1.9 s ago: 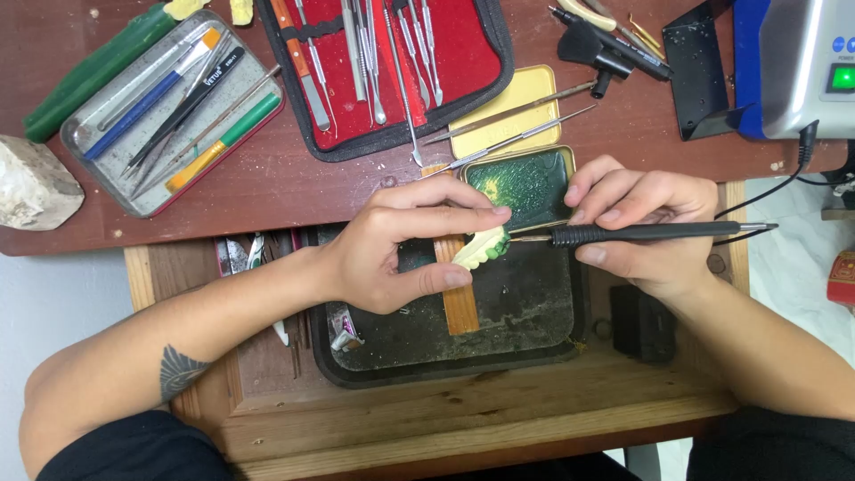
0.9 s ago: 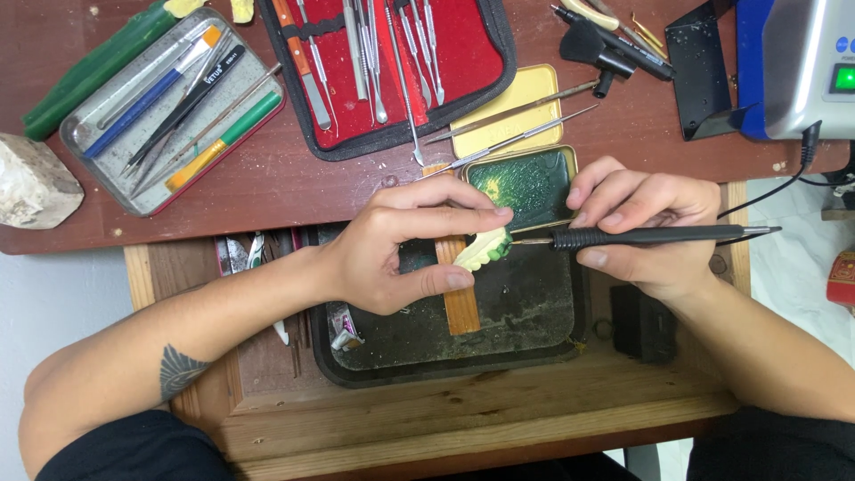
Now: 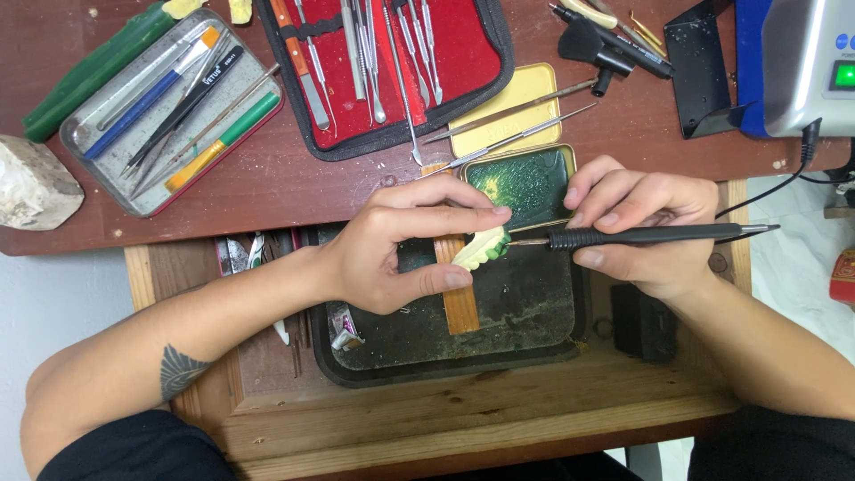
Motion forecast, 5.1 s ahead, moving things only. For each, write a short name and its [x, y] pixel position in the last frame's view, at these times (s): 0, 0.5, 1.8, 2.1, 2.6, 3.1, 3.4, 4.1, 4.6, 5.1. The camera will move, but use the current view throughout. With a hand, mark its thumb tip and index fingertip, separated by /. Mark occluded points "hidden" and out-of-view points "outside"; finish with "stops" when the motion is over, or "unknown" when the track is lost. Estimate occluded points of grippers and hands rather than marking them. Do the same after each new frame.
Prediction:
black corded electric wax pen: [644, 235] [645, 233] [657, 205] [650, 209] [645, 211] stops
left hand: [467, 275]/[501, 218] [468, 275]/[502, 218] [481, 285]/[486, 198] [482, 283]/[485, 198] [486, 287]/[487, 207] [486, 287]/[488, 207] [484, 287]/[487, 204] stops
right hand: [577, 262]/[609, 230] [579, 260]/[609, 229] [584, 200]/[618, 188] [575, 192]/[606, 187] [566, 190]/[598, 189] stops

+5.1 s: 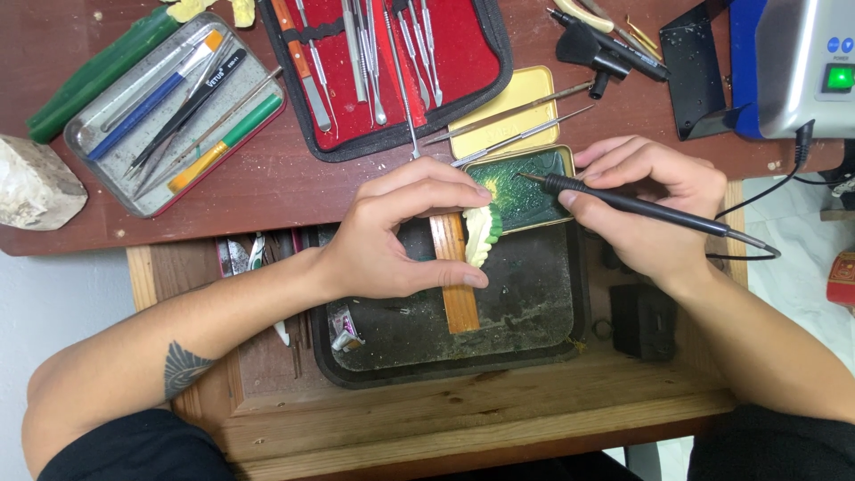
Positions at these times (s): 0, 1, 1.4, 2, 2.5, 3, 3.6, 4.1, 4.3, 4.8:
black corded electric wax pen: [639, 207] [637, 208] [638, 207] [639, 207] [636, 207] [636, 206] [637, 207] [644, 226] [639, 228] [637, 228]
left hand: [482, 283]/[486, 199] [482, 286]/[486, 201] [482, 286]/[486, 201] [482, 286]/[486, 201] [482, 286]/[486, 201] [482, 286]/[486, 201] [482, 286]/[486, 202] [473, 261]/[486, 194] [467, 256]/[489, 195] [466, 256]/[489, 197]
right hand: [563, 189]/[594, 189] [562, 190]/[593, 190] [563, 187]/[594, 187] [564, 187]/[595, 187] [561, 188]/[593, 190] [560, 187]/[590, 187] [562, 188]/[594, 190] [590, 247]/[616, 215] [579, 252]/[606, 221] [575, 254]/[605, 223]

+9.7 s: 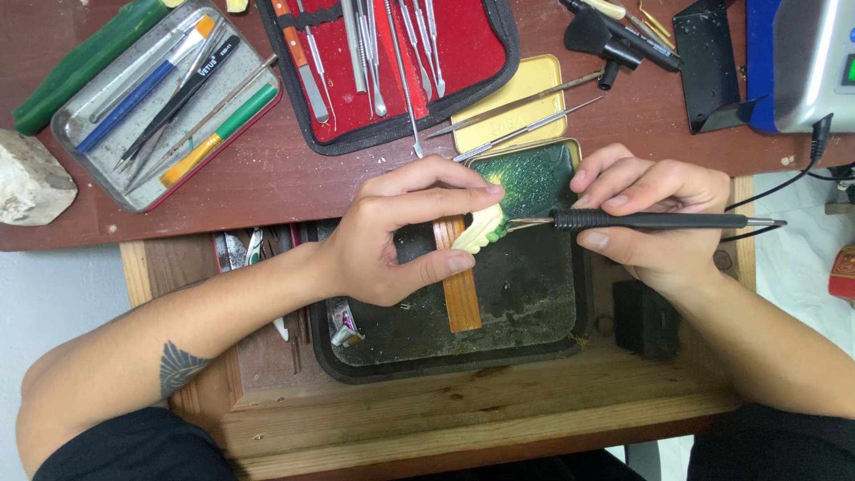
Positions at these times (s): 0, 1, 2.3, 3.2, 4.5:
left hand: [470, 257]/[494, 196] [470, 257]/[497, 193] [471, 255]/[495, 194] [471, 255]/[495, 194] [499, 282]/[486, 206]
right hand: [585, 241]/[615, 214] [583, 245]/[615, 219] [584, 241]/[615, 214] [585, 245]/[616, 218] [575, 256]/[607, 228]

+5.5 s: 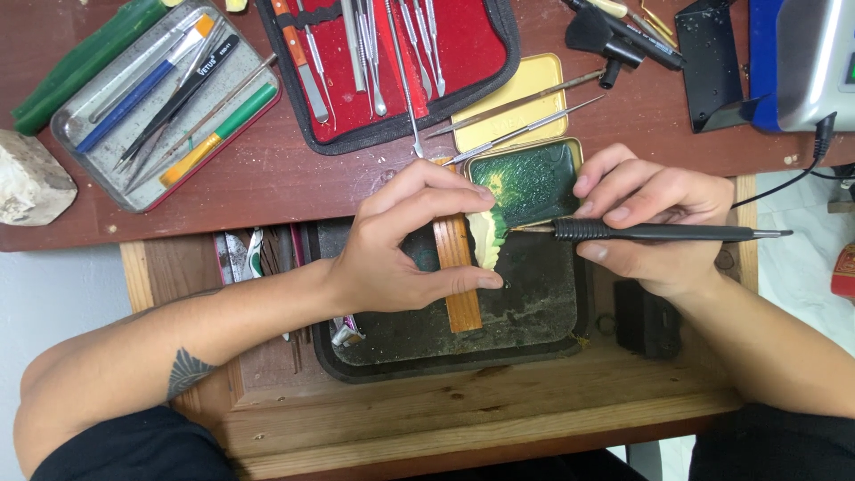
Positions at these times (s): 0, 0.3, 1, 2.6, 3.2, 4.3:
black corded electric wax pen: [652, 231] [649, 232] [650, 230] [655, 231] [657, 231] [650, 205]
left hand: [498, 283]/[487, 205] [499, 281]/[487, 202] [499, 281]/[488, 202] [497, 282]/[488, 201] [498, 283]/[488, 201] [491, 294]/[465, 212]
right hand: [582, 253]/[617, 225] [578, 255]/[614, 224] [578, 252]/[612, 223] [584, 249]/[621, 223] [585, 251]/[622, 224] [568, 196]/[600, 183]

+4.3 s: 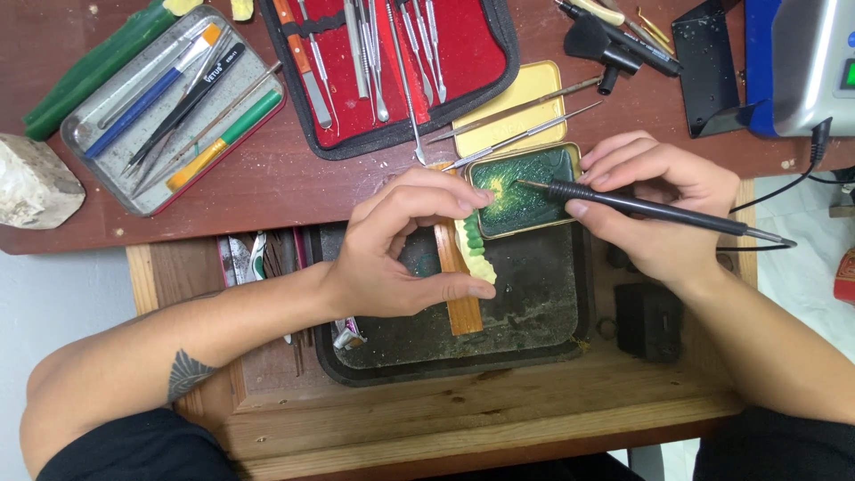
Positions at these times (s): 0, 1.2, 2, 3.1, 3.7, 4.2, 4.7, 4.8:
yellow dental cast with green wax: [473, 247] [470, 247] [458, 216] [472, 226] [471, 227] [477, 228] stops
left hand: [490, 296]/[464, 215] [446, 253]/[499, 217] [421, 205]/[470, 184] [470, 223]/[472, 195] [469, 224]/[474, 195] [474, 225]/[480, 188] stops

